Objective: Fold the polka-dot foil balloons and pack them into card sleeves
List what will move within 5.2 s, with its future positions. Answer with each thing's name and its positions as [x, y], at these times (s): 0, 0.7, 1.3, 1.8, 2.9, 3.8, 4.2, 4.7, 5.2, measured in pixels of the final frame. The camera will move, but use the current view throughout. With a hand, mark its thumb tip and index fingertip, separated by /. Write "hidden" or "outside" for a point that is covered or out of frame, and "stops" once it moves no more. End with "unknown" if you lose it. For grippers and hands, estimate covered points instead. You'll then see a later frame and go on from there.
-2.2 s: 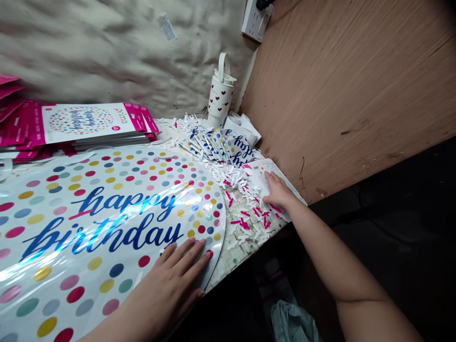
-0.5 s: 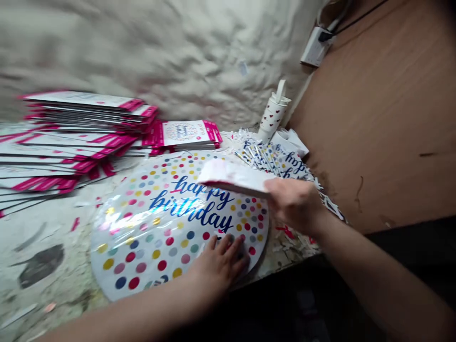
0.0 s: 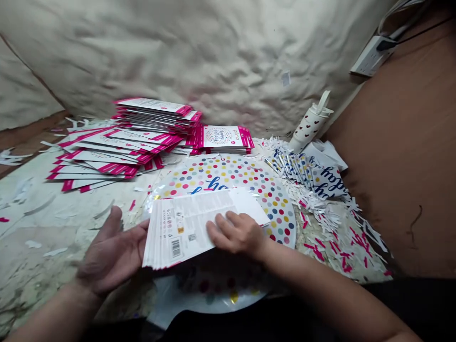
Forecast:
stack of white card sleeves: [202, 224] [215, 190] [201, 191] stops
pink and white card sleeve: hidden hidden [207, 225] [209, 288] [220, 299] [233, 276] [257, 212] [251, 217] [244, 245]
folded polka-dot foil balloon: hidden [329, 182] [263, 207] [265, 231] [282, 254] [270, 244] [260, 206] [245, 225] hidden
left hand: [152, 219]/[179, 216] [209, 220]/[211, 195] [219, 260]/[234, 250] [254, 236]/[255, 223] [252, 267]/[254, 262] [251, 239]/[253, 242] [229, 219]/[234, 200] [236, 247]/[223, 198] [231, 233]/[231, 220]
right hand: [219, 234]/[208, 230] [334, 175]/[339, 177] [265, 201]/[272, 187] [275, 228]/[272, 221] [287, 245]/[279, 238] [257, 229]/[264, 230] [284, 223]/[279, 217] [259, 242]/[261, 206] [278, 214]/[273, 206]

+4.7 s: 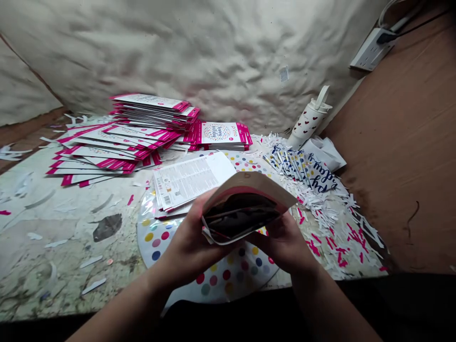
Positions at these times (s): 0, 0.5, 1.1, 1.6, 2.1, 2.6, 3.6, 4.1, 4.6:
pink and white card sleeve: [244, 209] [237, 237] [240, 265] [244, 267] [254, 211] [246, 242] [254, 232] [247, 220] [256, 235]
left hand: [230, 239]/[217, 191] [225, 226]/[226, 213] [230, 230]/[224, 244] [230, 231]/[226, 244] [234, 248]/[217, 200] [224, 287]/[232, 278] [237, 244]/[231, 249] [232, 241]/[227, 253] [241, 244]/[238, 236]
right hand: [253, 234]/[255, 199] [271, 206]/[267, 200] [238, 224]/[230, 227] [262, 217]/[254, 217] [264, 248]/[253, 218] [256, 302]/[244, 288] [258, 278]/[242, 259] [236, 247]/[236, 243] [255, 229]/[262, 201]

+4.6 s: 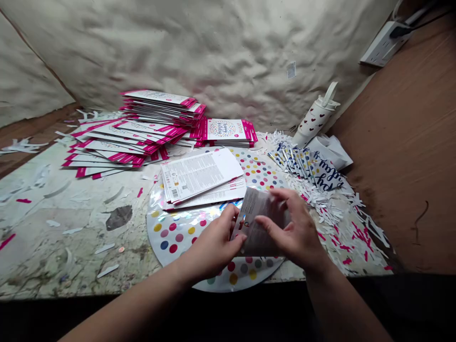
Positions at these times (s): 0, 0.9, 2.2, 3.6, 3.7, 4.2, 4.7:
pink and white card sleeve: [262, 223] [159, 91] [159, 96] stops
pink and white card sleeve: hidden hidden [213, 251] [213, 262] [212, 262] [215, 258] [250, 203]
folded polka-dot foil balloon: hidden [319, 161] [265, 226] [267, 219] [267, 219] [259, 216] [246, 210]
left hand: [246, 235]/[244, 226] [170, 98]/[166, 90] [249, 218]/[254, 230] [248, 241]/[247, 239] [247, 241]/[246, 239] [245, 238]/[244, 237] unknown
right hand: [261, 219]/[268, 194] [270, 203]/[267, 202] [273, 221]/[269, 194] [268, 207]/[270, 207] [265, 205]/[272, 206] [251, 216]/[250, 213] [268, 220]/[266, 203]

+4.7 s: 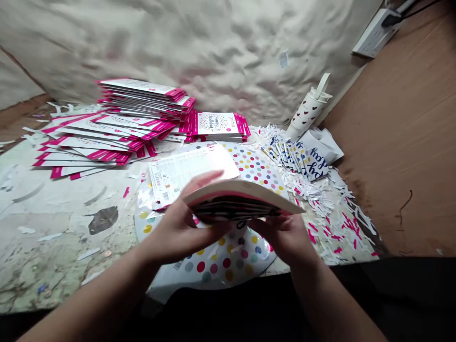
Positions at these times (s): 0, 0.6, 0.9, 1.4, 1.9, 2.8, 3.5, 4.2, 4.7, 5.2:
pink and white card sleeve: [242, 202] [251, 250] [251, 246] [246, 243] [259, 248] [284, 281] [275, 205] [247, 222] [253, 213] [249, 210]
right hand: [262, 218]/[260, 200] [271, 183]/[264, 186] [242, 222]/[235, 223] [245, 228]/[243, 236] [277, 218]/[267, 216] [283, 239]/[277, 243] [296, 218]/[296, 202] [269, 275]/[256, 265] [266, 257]/[250, 240] [252, 251]/[244, 236]

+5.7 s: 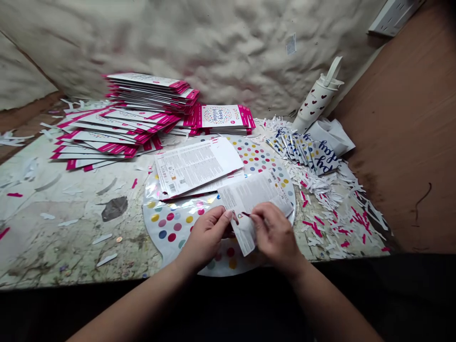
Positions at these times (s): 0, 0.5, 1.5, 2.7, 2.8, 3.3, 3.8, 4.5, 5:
pink and white card sleeve: [254, 203] [263, 185] [141, 77] stops
pink and white card sleeve: hidden hidden [198, 155] [216, 253] [213, 255] [214, 253] [215, 260] [222, 247] [257, 190]
folded polka-dot foil balloon: [324, 157] [324, 157] [318, 153] [274, 203] [276, 203] [266, 208] [267, 213] [257, 206] [245, 198]
left hand: [234, 213]/[234, 223] [207, 198]/[220, 171] [202, 189]/[214, 174] [240, 224]/[243, 221] [242, 222]/[246, 219] [247, 227]/[244, 224] [251, 237]/[248, 233] [243, 222]/[245, 221] [236, 219]/[235, 183]
right hand: [259, 218]/[255, 224] [289, 179]/[290, 163] [315, 159]/[318, 151] [281, 203]/[279, 200] [280, 204]/[279, 201] [270, 206]/[268, 205] [265, 209]/[269, 209] [259, 215]/[255, 206] [264, 209]/[260, 198]

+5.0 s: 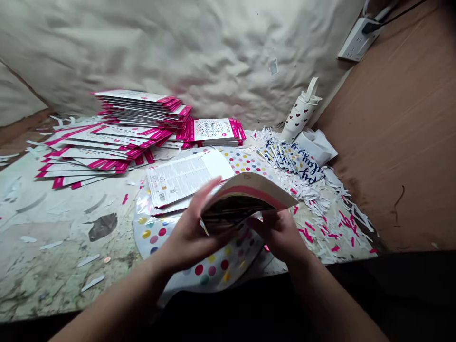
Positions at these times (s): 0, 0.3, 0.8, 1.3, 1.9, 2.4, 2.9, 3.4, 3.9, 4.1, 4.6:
pink and white card sleeve: [246, 201] [232, 226] [247, 254] [244, 253] [241, 222] [237, 214] [238, 218] [238, 211] [237, 209] [241, 211] [248, 214]
left hand: [227, 230]/[225, 196] [220, 218]/[221, 212] [234, 231]/[225, 249] [234, 234]/[229, 250] [235, 228]/[232, 260] [234, 228]/[235, 249] [218, 258]/[233, 247] [227, 236]/[225, 232] [231, 237]/[230, 245] [228, 227]/[228, 229] [226, 225]/[224, 233]
right hand: [253, 219]/[250, 209] [269, 197]/[266, 195] [237, 226]/[232, 230] [242, 226]/[239, 232] [227, 254]/[251, 196] [260, 230]/[267, 195] [262, 263]/[248, 253] [256, 240]/[252, 233] [248, 248]/[236, 233] [244, 252]/[233, 239] [252, 232]/[248, 238]

